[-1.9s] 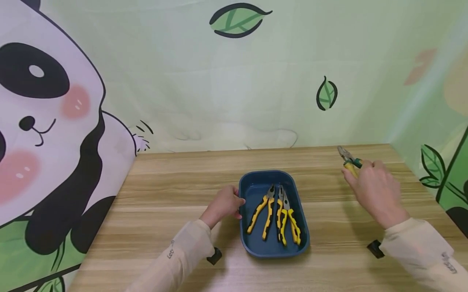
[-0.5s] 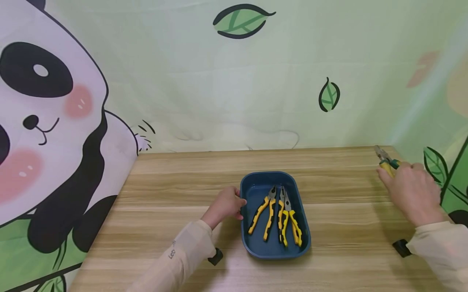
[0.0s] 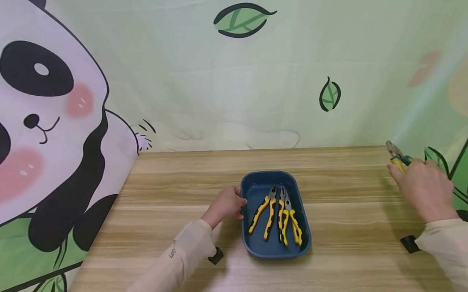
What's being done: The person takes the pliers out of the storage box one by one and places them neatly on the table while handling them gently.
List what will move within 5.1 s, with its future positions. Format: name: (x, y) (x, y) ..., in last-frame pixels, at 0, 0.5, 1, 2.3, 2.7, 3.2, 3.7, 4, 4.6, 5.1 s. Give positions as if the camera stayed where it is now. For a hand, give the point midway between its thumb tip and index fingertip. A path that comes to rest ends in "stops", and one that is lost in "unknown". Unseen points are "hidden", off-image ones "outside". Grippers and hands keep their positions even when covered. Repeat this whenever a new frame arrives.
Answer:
pliers with yellow and green handles: (403, 164) (410, 162) (413, 160) (408, 165) (404, 168) (400, 171) (398, 174) (396, 177) (395, 180) (393, 182)
right hand: (385, 173) (392, 170) (396, 169) (391, 175) (387, 177) (385, 178) (381, 180) (380, 182) (379, 184) (377, 186)

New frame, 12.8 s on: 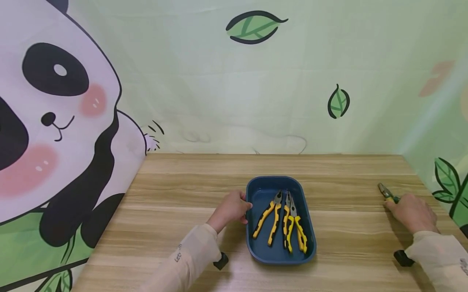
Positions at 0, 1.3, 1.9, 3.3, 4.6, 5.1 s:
right hand: (379, 202) (373, 202) (373, 202) (373, 203) (380, 189) (380, 179)

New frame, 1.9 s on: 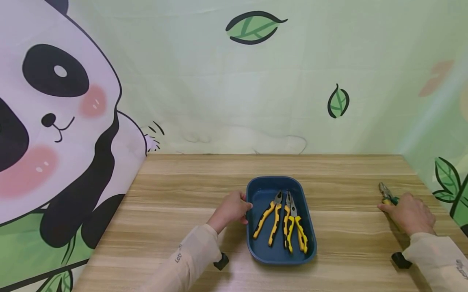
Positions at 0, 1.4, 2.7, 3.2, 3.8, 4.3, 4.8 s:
right hand: (374, 202) (374, 203) (381, 188) (380, 179) (385, 168) (388, 159) (394, 148)

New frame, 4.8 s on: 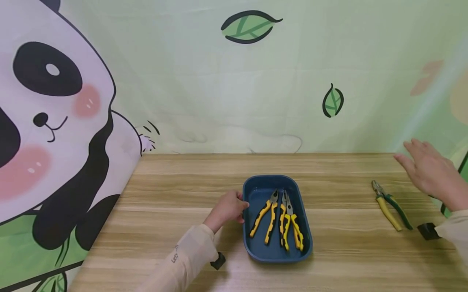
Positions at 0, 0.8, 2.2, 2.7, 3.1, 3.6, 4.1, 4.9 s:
right hand: (387, 147) (394, 138) (366, 140) (344, 145) (326, 147) (305, 150) (292, 154) (272, 162)

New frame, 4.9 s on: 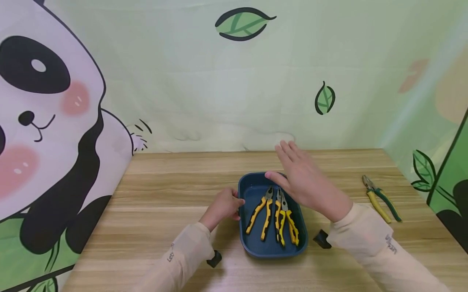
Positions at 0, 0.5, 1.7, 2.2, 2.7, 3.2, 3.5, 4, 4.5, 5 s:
right hand: (267, 159) (261, 166) (257, 181) (257, 187) (257, 191) (258, 201) (257, 211) (256, 216) (251, 215) (249, 221)

